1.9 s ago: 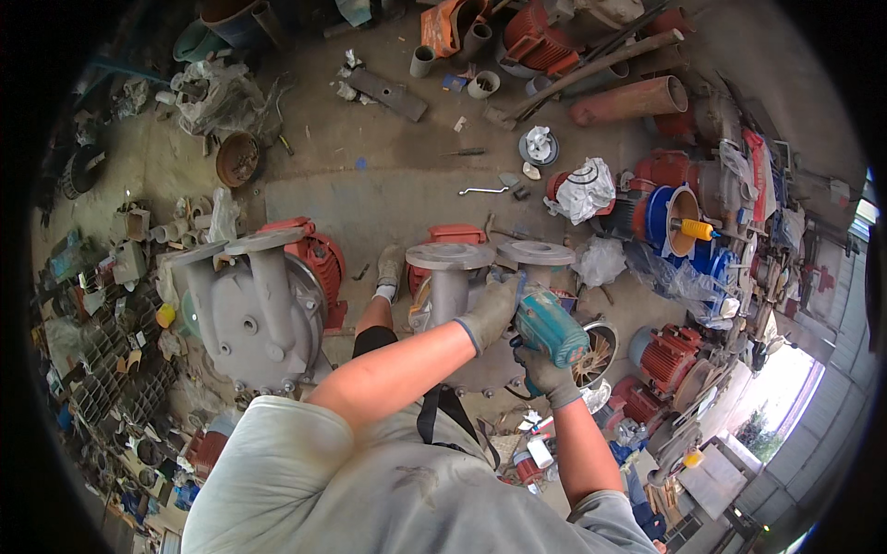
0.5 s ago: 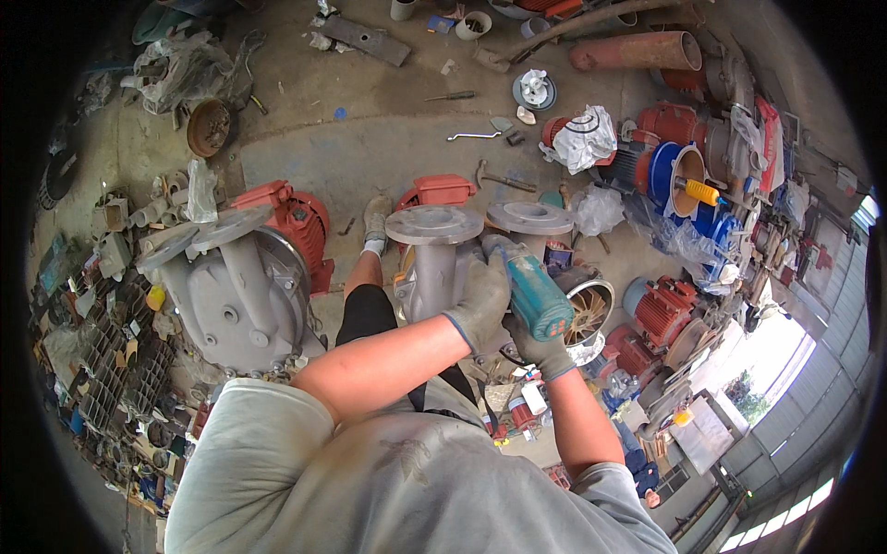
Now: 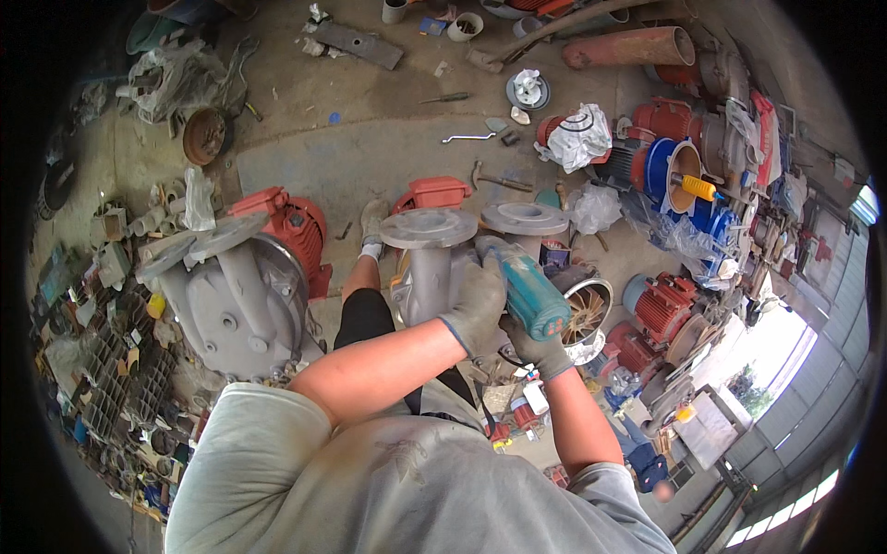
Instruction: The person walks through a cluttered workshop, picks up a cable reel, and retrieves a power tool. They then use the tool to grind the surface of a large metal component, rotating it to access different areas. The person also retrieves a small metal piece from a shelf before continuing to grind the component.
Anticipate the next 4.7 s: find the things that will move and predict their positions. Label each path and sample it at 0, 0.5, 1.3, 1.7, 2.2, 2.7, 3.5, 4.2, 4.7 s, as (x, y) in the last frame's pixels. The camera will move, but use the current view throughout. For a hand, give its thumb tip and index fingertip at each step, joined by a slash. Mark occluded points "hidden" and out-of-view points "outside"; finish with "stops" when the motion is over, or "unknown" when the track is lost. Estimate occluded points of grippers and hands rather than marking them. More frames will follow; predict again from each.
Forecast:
teal corded impact wrench: (525, 288) (513, 286) (507, 285) (507, 281) (520, 270) (524, 408) (349, 442) (378, 425) (261, 396)
left hand: (490, 253)/(498, 253) (479, 246)/(489, 243) (474, 254)/(495, 255) (475, 249)/(495, 249) (508, 231)/(518, 240) (531, 389)/(531, 376) (308, 444)/(307, 433) (337, 391)/(345, 392) (207, 376)/(214, 374)
right hand: (500, 323)/(503, 288) (495, 305)/(492, 266) (506, 309)/(512, 283) (508, 308)/(515, 278) (505, 311)/(506, 277) (525, 408)/(510, 389) (358, 432)/(347, 412) (378, 426)/(375, 401) (284, 407)/(267, 380)

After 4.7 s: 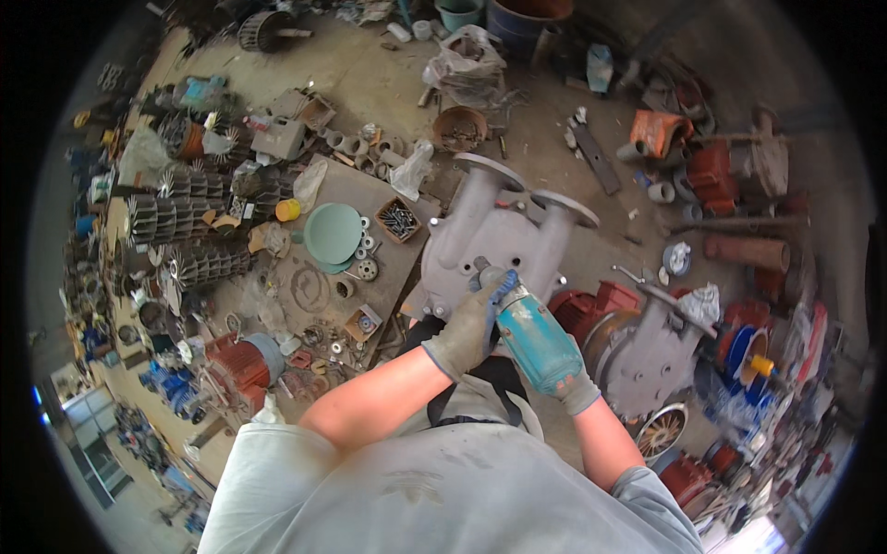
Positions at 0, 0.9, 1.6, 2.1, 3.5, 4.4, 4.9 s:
teal corded impact wrench: (528, 332) (498, 236) (503, 222) (497, 238) (606, 354) (610, 318) (603, 351)
left hand: (508, 277)/(514, 282) (455, 215)/(485, 225) (453, 210)/(480, 231) (451, 221)/(473, 226) (593, 300)/(601, 307) (586, 281)/(603, 285) (582, 292)/(588, 298)
right hand: (521, 358)/(513, 330) (493, 273)/(479, 248) (503, 267)/(491, 242) (502, 280)/(488, 254) (580, 383)/(585, 360) (602, 353)/(592, 324) (585, 374)/(582, 349)

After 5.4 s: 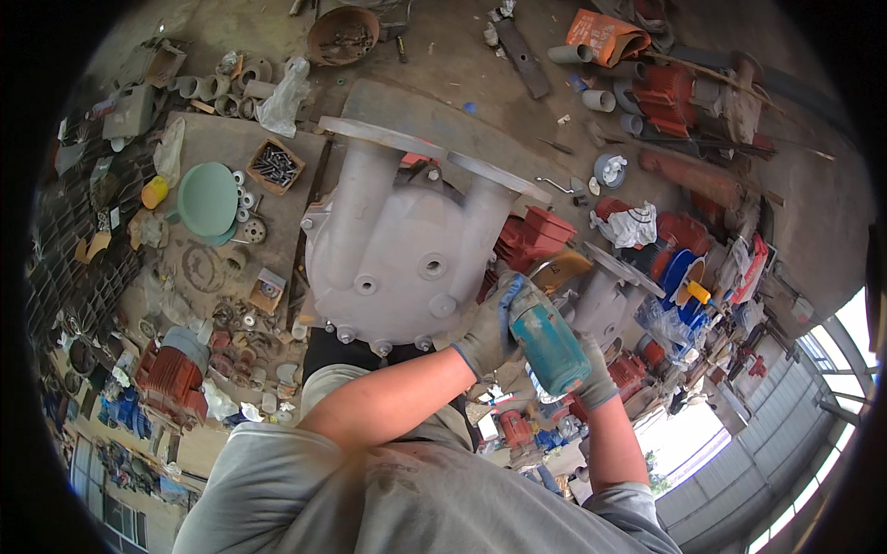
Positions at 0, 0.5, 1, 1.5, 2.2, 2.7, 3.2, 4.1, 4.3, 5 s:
teal corded impact wrench: (545, 339) (526, 353) (538, 335) (542, 323) (537, 322) (541, 317) (536, 318) (536, 317) (534, 307) (493, 420)
left hand: (517, 279)/(523, 284) (507, 295)/(511, 294) (505, 277)/(518, 285) (507, 268)/(520, 275) (503, 269)/(517, 275) (507, 267)/(520, 270) (500, 267)/(515, 268) (499, 264)/(514, 266) (496, 260)/(515, 262) (429, 368)/(446, 369)
right hand: (545, 348)/(540, 322) (539, 347)/(526, 333) (538, 347)/(537, 324) (547, 339)/(535, 317) (552, 324)/(538, 314) (558, 316)/(540, 316) (542, 332)/(542, 323) (545, 321)/(543, 310) (544, 325)/(540, 309) (498, 399)/(472, 393)

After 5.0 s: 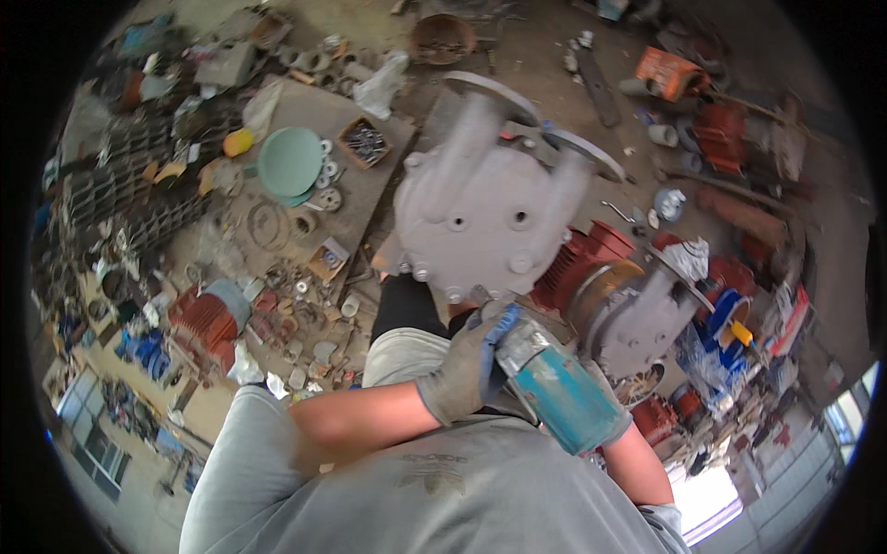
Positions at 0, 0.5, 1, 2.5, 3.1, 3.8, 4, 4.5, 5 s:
teal corded impact wrench: (552, 381) (448, 336) (450, 332) (440, 337) (452, 334) (450, 332) (443, 333) (561, 378) (530, 362)
left hand: (503, 308)/(519, 312) (410, 282)/(430, 282) (413, 276)/(431, 276) (416, 281)/(423, 283) (428, 279)/(434, 283) (420, 273)/(436, 271) (411, 273)/(425, 274) (537, 302)/(547, 309) (512, 306)/(523, 319)
right hand: (558, 365)/(531, 360) (467, 356)/(471, 313) (460, 350)/(476, 307) (460, 335)/(477, 309) (477, 320)/(484, 303) (480, 321)/(487, 298) (473, 325)/(480, 300) (558, 383)/(568, 356) (542, 372)/(549, 352)

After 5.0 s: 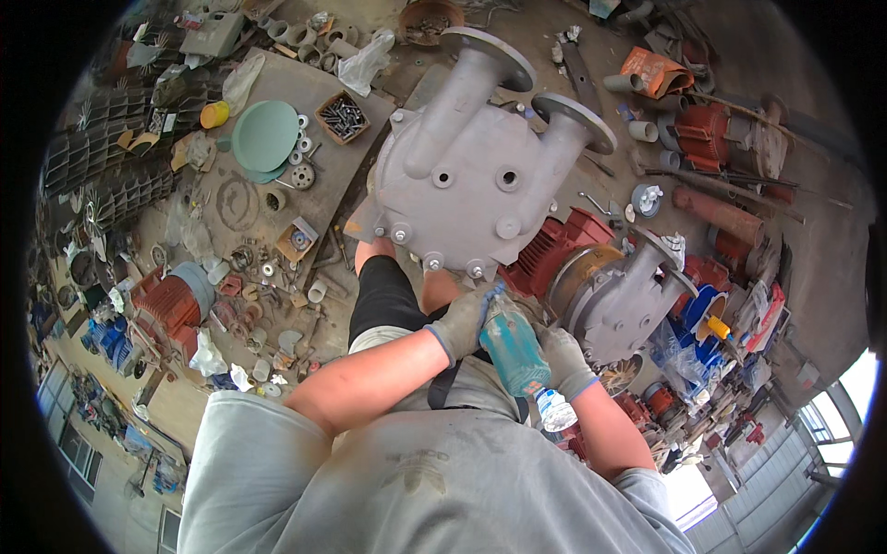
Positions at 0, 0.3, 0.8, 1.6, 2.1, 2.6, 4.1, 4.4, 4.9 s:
teal corded impact wrench: (511, 343) (503, 339) (502, 327) (610, 233) (592, 166) (601, 168) (591, 137) stops
left hand: (492, 283)/(504, 296) (489, 284)/(499, 295) (486, 276)/(494, 286) (572, 145)/(571, 161) (553, 133)/(549, 129) (550, 114)/(550, 149) (533, 106)/(546, 138) (534, 110)/(549, 137) (538, 107)/(548, 122)
right hand: (525, 354)/(531, 334) (521, 347)/(530, 331) (522, 341)/(531, 329) (568, 272)/(580, 229) (564, 214)/(561, 187) (578, 218)/(571, 185) (578, 174)/(549, 125) (577, 176)/(552, 134) (583, 179)/(557, 137)

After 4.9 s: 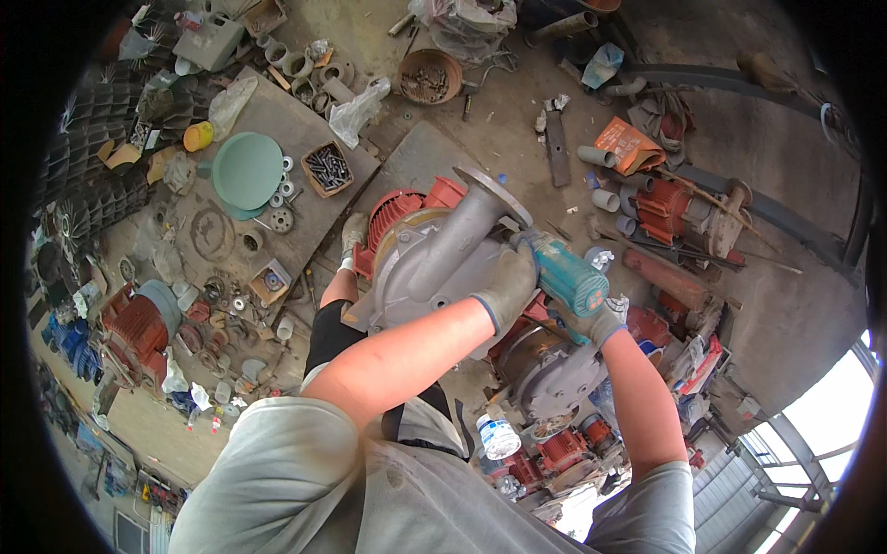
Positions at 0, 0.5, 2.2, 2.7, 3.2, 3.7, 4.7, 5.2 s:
teal corded impact wrench: (565, 271) (565, 265) (438, 305) (404, 283) (401, 381) (480, 474) outside outside
left hand: (526, 237)/(530, 241) (529, 231)/(543, 240) (400, 254)/(420, 256) (394, 269)/(404, 257) (467, 330)/(468, 311) (505, 486)/(518, 457) outside (481, 489)/(489, 481)
right hand: (551, 302)/(536, 266) (549, 300)/(538, 267) (447, 332)/(457, 309) (433, 305)/(445, 295) (419, 409)/(434, 379) (460, 472)/(472, 467) outside outside

